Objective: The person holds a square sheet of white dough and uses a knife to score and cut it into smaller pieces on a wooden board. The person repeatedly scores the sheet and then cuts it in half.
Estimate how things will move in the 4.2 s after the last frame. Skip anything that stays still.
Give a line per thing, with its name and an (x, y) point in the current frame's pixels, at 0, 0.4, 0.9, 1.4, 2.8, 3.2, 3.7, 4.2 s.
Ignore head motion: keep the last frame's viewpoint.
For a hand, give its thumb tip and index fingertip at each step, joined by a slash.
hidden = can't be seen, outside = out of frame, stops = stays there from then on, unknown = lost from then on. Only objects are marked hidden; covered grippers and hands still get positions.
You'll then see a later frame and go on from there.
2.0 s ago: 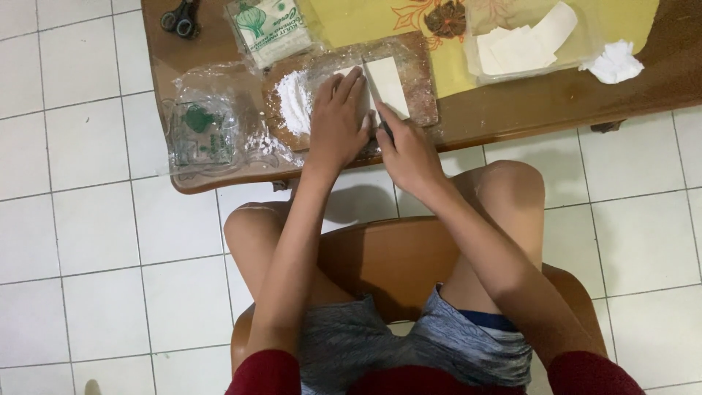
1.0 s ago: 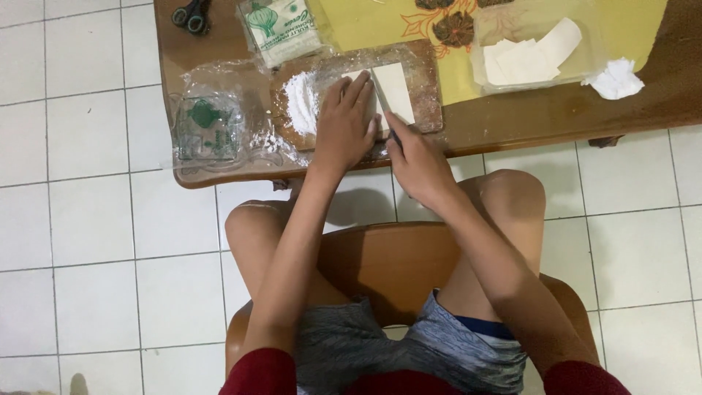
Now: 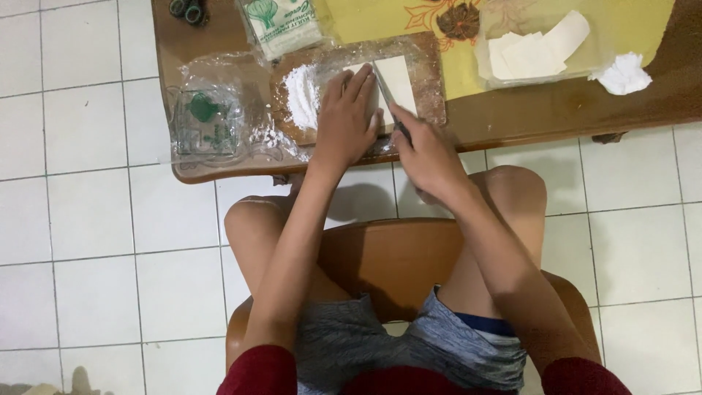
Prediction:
knife with dark handle: (393, 109) (392, 109) (402, 107) (397, 109) (394, 112) (393, 111) (389, 104) (398, 124)
left hand: (380, 109)/(371, 74) (379, 110)/(372, 74) (383, 109)/(374, 73) (357, 99)/(358, 86) (378, 108)/(373, 80) stops
right hand: (395, 131)/(390, 101) (397, 134)/(392, 105) (408, 131)/(399, 102) (403, 137)/(394, 108) (397, 139)/(393, 109) (398, 144)/(395, 111) (395, 133)/(391, 101) (405, 156)/(399, 120)

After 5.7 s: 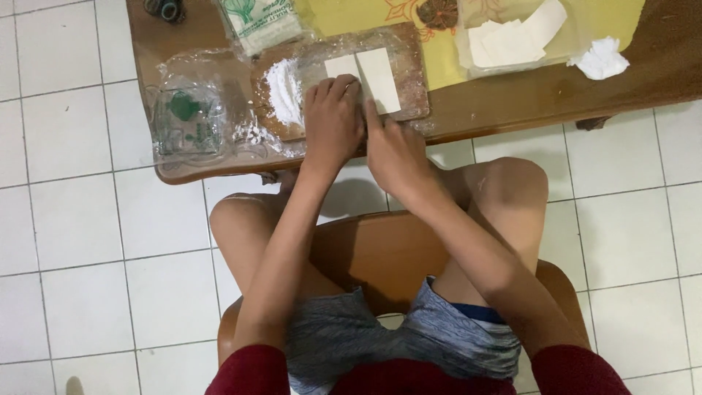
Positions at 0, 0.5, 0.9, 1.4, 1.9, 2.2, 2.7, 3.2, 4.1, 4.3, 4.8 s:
knife with dark handle: (369, 100) (370, 105) (382, 132) (377, 123) (382, 134) (383, 139) (381, 136) (382, 129) (373, 105) (380, 126) (386, 142)
right hand: (382, 142)/(372, 103) (384, 148)/(376, 111) (406, 188)/(389, 146) (393, 179)/(381, 136) (398, 189)/(386, 148) (401, 195)/(390, 150) (407, 195)/(387, 147) (410, 187)/(386, 131) (384, 147)/(375, 105) (407, 179)/(384, 127) (418, 195)/(392, 143)

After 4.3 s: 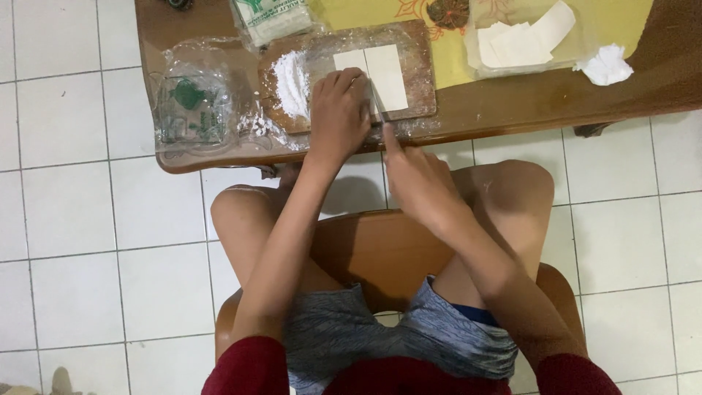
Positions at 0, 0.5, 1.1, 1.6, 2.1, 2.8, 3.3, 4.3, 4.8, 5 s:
knife with dark handle: (386, 122) (392, 138) (393, 140) (395, 146) (390, 125) (387, 131) (383, 114) (386, 137) (383, 121) (385, 138)
right hand: (411, 176)/(389, 123) (422, 192)/(397, 139) (425, 194)/(398, 142) (410, 190)/(402, 157) (399, 171)/(394, 135) (395, 169)/(393, 141) (392, 173)/(385, 128) (398, 188)/(392, 140) (397, 177)/(386, 125) (390, 184)/(389, 141)

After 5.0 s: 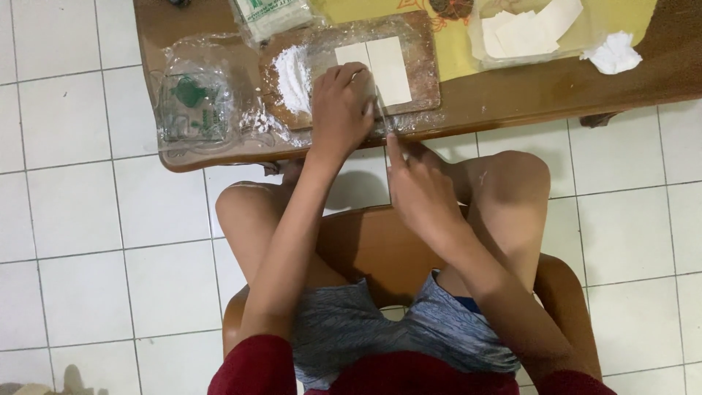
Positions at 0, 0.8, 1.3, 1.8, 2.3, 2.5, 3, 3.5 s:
knife with dark handle: (389, 131) (383, 118) (387, 141) (390, 145) (389, 132) (393, 142) (444, 145) (439, 142)
left hand: (370, 98)/(368, 82) (367, 101)/(364, 78) (369, 101)/(364, 80) (369, 99)/(366, 78) (366, 99)/(366, 77) (370, 97)/(367, 75) (359, 72)/(347, 52) (367, 79)/(347, 48)
right hand: (395, 177)/(393, 134) (402, 174)/(389, 123) (393, 187)/(392, 144) (416, 199)/(396, 149) (407, 188)/(394, 131) (397, 188)/(393, 150) (445, 156)/(441, 122) (446, 160)/(438, 129)

